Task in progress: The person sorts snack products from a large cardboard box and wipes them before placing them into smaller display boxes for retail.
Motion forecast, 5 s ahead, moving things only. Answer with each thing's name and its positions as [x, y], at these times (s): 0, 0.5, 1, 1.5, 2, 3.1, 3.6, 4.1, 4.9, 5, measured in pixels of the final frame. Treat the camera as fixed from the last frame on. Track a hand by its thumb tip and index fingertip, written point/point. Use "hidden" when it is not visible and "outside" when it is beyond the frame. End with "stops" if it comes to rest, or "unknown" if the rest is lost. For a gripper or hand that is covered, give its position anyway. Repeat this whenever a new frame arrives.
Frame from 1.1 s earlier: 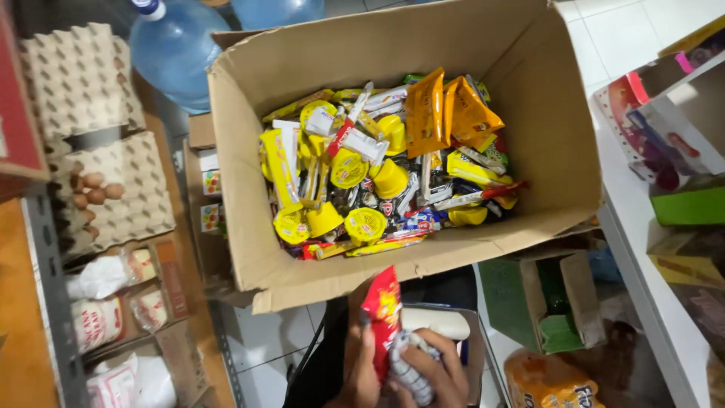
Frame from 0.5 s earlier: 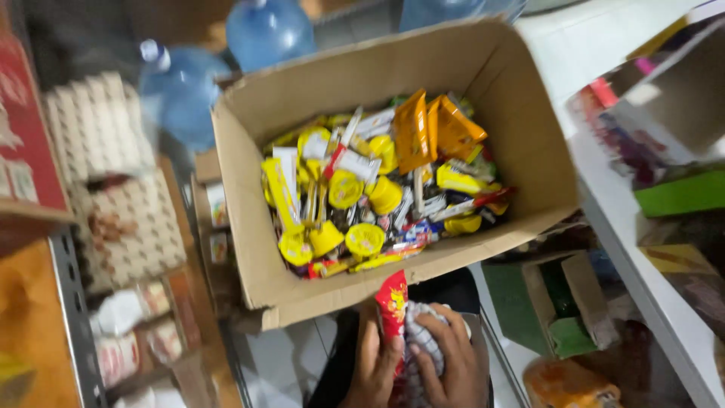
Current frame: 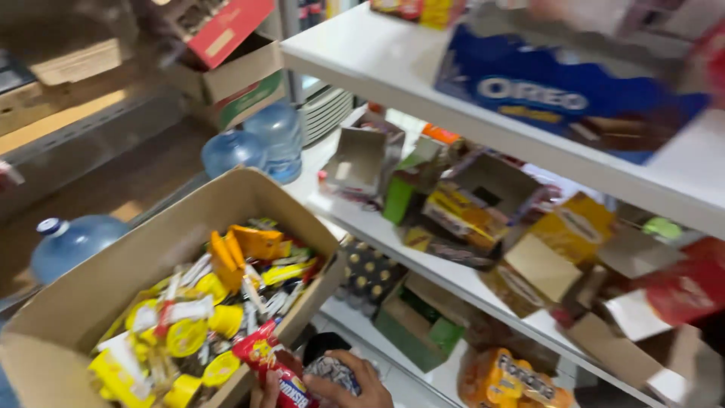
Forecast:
red Biskuat snack packet: [275, 365] [324, 267] [399, 117] [422, 89] [376, 112] outside outside outside [335, 392] [335, 392]
grey checked cloth: [332, 376] [404, 360] [567, 244] [567, 222] [565, 245] outside outside outside [324, 288] [294, 281]
blue Oreo display box: [561, 91] [561, 91] [561, 91] [542, 104] [528, 112] outside outside outside outside outside
right hand: [321, 402]/[309, 383] [399, 365]/[396, 346] [552, 208]/[663, 165] [561, 179]/[636, 134] [557, 203]/[629, 151] outside outside/[380, 399] outside/[362, 380] [326, 298]/[301, 281] [289, 288]/[270, 280]

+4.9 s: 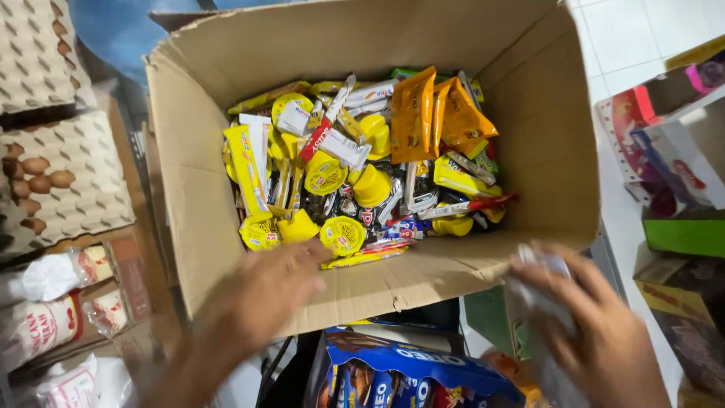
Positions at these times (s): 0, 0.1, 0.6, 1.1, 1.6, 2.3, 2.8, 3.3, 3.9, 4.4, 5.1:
grey checked cloth: [544, 312] [508, 258] [522, 260] [516, 258] [578, 317] outside outside outside outside outside outside
blue Oreo display box: [408, 374] [408, 374] [408, 374] [408, 374] [408, 374] [408, 374] [408, 374] [408, 374] [408, 374] [408, 374] [395, 389]
slim red snack bar: [385, 246] [385, 246] [385, 246] [385, 246] [413, 285] [468, 363] [412, 402] outside [403, 349] outside [303, 361]
left hand: [318, 291]/[329, 264] [313, 249]/[327, 221] [383, 227]/[384, 226] [328, 249]/[327, 247] [374, 255]/[371, 257] [441, 385]/[445, 352] [371, 404]/[411, 370] outside/[406, 375] [378, 370]/[400, 339] outside outside/[300, 364]
right hand: [530, 318]/[517, 267] [490, 255]/[474, 221] [448, 248]/[436, 229] [446, 252]/[425, 228] [480, 287]/[467, 240] outside outside outside outside outside outside

